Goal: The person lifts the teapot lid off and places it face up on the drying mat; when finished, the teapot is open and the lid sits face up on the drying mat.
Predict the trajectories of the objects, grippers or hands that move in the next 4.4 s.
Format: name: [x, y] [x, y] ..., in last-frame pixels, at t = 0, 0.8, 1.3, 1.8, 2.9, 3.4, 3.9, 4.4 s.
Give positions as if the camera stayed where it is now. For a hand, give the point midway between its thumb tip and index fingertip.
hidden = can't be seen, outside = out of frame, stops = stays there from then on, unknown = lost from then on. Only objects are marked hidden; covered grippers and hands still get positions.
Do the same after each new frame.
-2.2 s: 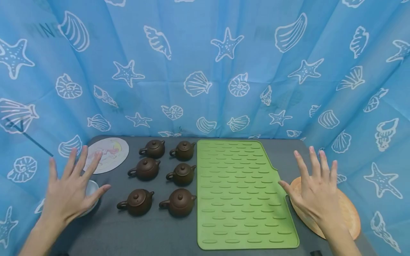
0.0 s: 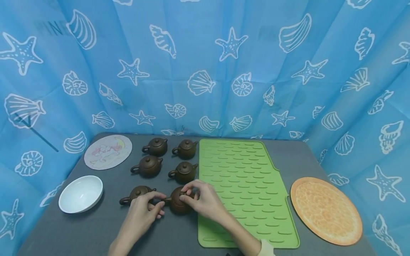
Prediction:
brown teapot lid: [181, 194] [202, 189] [218, 187] [221, 192] stops
left hand: [168, 201] [169, 200] [169, 200] [169, 200] [170, 200] [171, 189] [175, 172] [176, 170]
right hand: [185, 195] [207, 185] [220, 185] [224, 192] [222, 193] [221, 181] [195, 171] [187, 167]

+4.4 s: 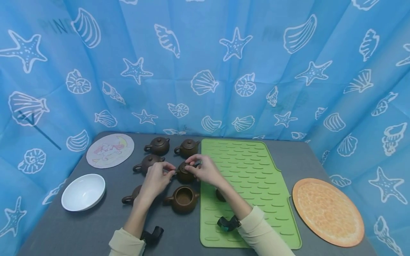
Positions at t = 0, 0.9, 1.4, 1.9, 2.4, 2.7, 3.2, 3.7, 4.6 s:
brown teapot lid: [186, 166] [204, 167] [225, 173] [241, 188] [243, 194] stops
left hand: [179, 170] [179, 171] [179, 171] [179, 171] [179, 171] [179, 171] [179, 171] [179, 167] [180, 146]
right hand: [189, 166] [210, 166] [228, 171] [244, 187] [245, 195] [245, 195] [244, 192] [238, 178] [198, 144]

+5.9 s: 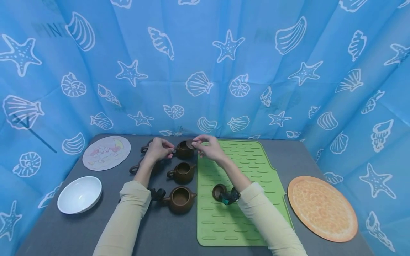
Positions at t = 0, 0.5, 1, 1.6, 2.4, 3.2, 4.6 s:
brown teapot lid: [191, 144] [218, 156] [238, 173] [256, 193] stops
left hand: [177, 149] [177, 148] [178, 149] [177, 149] [177, 149] [174, 148] [142, 147]
right hand: [196, 143] [225, 153] [243, 170] [259, 192] [257, 192] [242, 175] [173, 145]

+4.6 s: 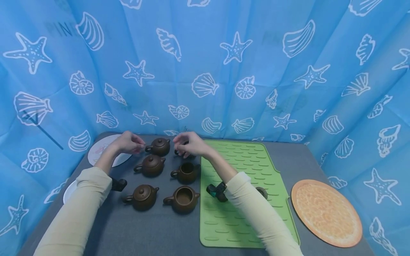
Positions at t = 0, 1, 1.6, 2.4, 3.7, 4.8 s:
brown teapot lid: [160, 142] [159, 142] [159, 140] [197, 146] [221, 173] [221, 174]
right hand: [178, 145] [163, 141] [163, 138] [202, 143] [223, 173] [225, 167]

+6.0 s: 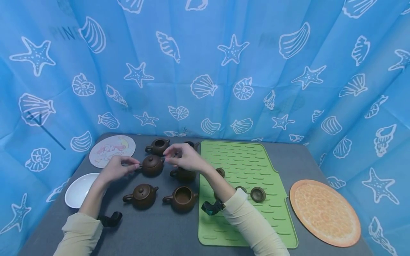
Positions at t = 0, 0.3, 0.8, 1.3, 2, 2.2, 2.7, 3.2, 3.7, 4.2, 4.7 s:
brown teapot lid: [151, 161] [151, 161] [150, 162] [153, 159] [188, 163] [198, 163] [222, 161] [236, 168] [236, 173] stops
right hand: [169, 158] [157, 159] [154, 159] [159, 158] [194, 161] [204, 160] [224, 157] [240, 166] [240, 172] [240, 171] [241, 167]

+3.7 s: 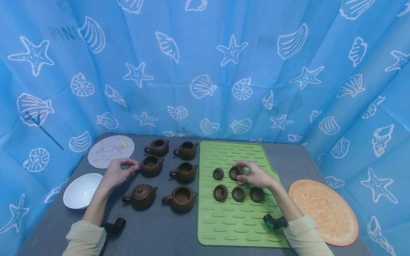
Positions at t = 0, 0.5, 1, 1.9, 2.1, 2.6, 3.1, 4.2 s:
brown teapot lid: [141, 192] [141, 192] [141, 192] [141, 192] [141, 192] [139, 192] [139, 190] [207, 171]
left hand: [142, 166] [142, 166] [139, 167] [135, 188] [133, 192] stops
right hand: [239, 172] [239, 171] [240, 167] [190, 177] [172, 183] [144, 189] [144, 189] [210, 167]

